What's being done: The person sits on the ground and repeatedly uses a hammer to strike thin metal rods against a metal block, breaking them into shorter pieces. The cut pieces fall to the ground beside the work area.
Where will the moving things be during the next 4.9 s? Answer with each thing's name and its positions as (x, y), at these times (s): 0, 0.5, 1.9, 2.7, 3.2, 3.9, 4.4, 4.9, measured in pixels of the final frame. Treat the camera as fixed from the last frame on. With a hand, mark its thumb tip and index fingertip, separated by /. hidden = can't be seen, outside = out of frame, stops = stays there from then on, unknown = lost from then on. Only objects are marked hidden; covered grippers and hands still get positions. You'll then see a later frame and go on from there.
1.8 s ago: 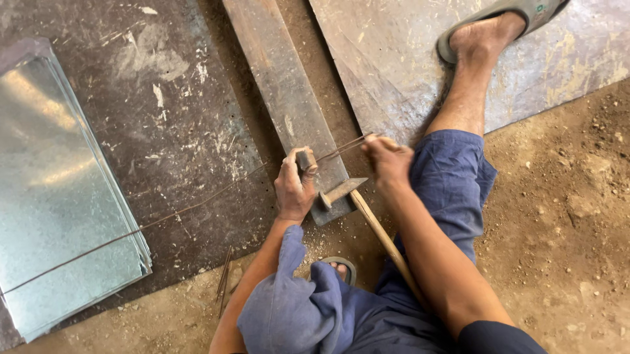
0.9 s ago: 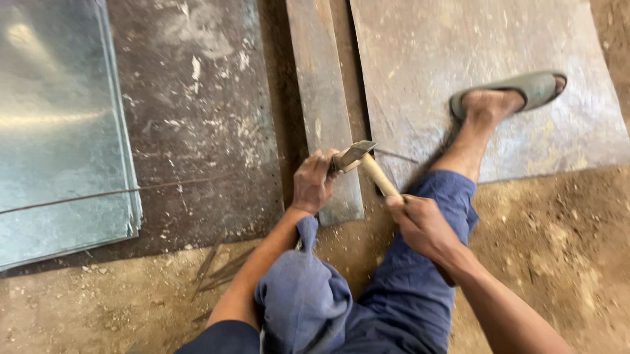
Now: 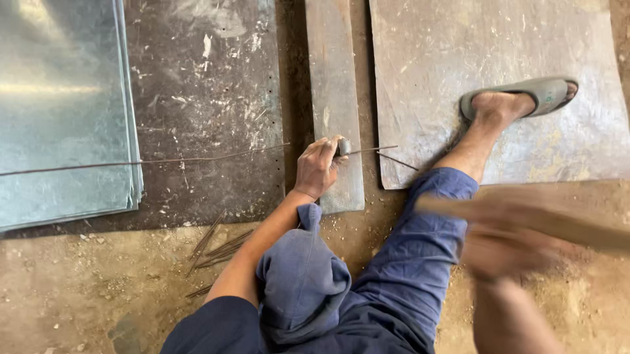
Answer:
hammer with wooden handle: (551, 224) (371, 238) stops
short steel chisel: (343, 148) (338, 151) (326, 132) stops
long thin rusty metal rod: (182, 160) (192, 161) (169, 160) (145, 161) (132, 161) (132, 161) (162, 154) (241, 168)
short thin rusty rod piece: (398, 161) (398, 161) (398, 161) hidden hidden (382, 157) (368, 160) (352, 163)
left hand: (344, 154)/(337, 136) (340, 159)/(336, 141) (307, 178)/(307, 178) outside outside (150, 277)/(145, 266) (246, 155)/(248, 149) (317, 162)/(319, 156)
right hand: (480, 212)/(465, 228) (372, 210)/(376, 205) (333, 182)/(343, 188) (271, 226)/(270, 222) (357, 179)/(358, 181) (386, 157)/(389, 157) (423, 163)/(422, 160) (365, 167)/(363, 161)

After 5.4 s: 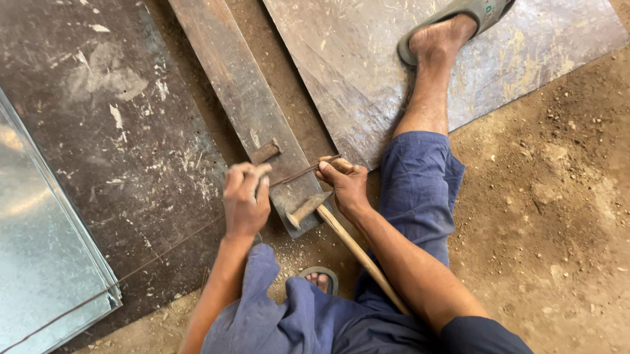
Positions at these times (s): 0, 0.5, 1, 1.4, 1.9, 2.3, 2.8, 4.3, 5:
hammer with wooden handle: (350, 243) (350, 243) (350, 243) (350, 243) (350, 243) (354, 195) (483, 181) (359, 244) (359, 244)
short steel chisel: (265, 152) (257, 149) (275, 183) (275, 183) (278, 181) (284, 169) (289, 165) (270, 148) (265, 152)
long thin rusty metal rod: (167, 250) (162, 255) (154, 256) (151, 258) (142, 261) (132, 269) (129, 269) (144, 260) (107, 303)
short thin rusty rod piece: (307, 171) (306, 172) (311, 170) (310, 169) (357, 144) stops
left hand: (267, 177)/(269, 169) (270, 159)/(255, 145) (286, 187)/(270, 170) (286, 186)/(272, 170) (289, 183)/(275, 167) (291, 174)/(275, 158) (296, 169)/(281, 154) (275, 158)/(264, 143) (248, 200)/(241, 200)
right hand: (324, 164)/(322, 161) (326, 163)/(324, 161) (326, 163)/(325, 162) (325, 164)/(324, 163) (347, 206)/(345, 224) (358, 226)/(360, 227) (576, 213)/(518, 224) (308, 171)/(325, 169) (308, 169)/(337, 175)

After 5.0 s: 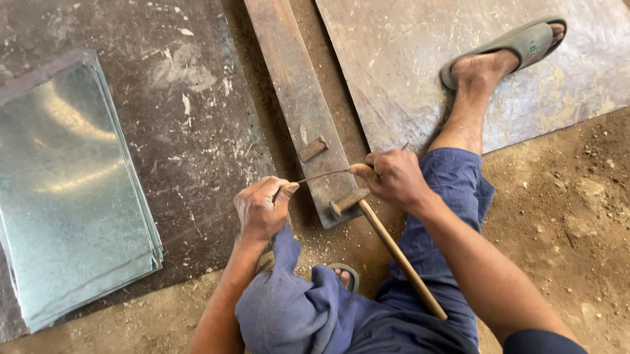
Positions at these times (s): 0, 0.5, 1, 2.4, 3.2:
long thin rusty metal rod: (197, 230) (204, 251) (177, 238) (222, 235) (232, 235)
short thin rusty rod piece: (405, 147) (405, 147) (405, 147) (372, 165) (335, 171)
left hand: (297, 185)/(289, 186) (294, 170)/(287, 176) (264, 190)/(264, 189) (290, 189)/(292, 181) (302, 191)/(304, 184)
right hand: (352, 167)/(376, 177) (335, 160)/(339, 189) (326, 186)/(346, 199) (378, 148)/(379, 138) (363, 149)/(362, 148)

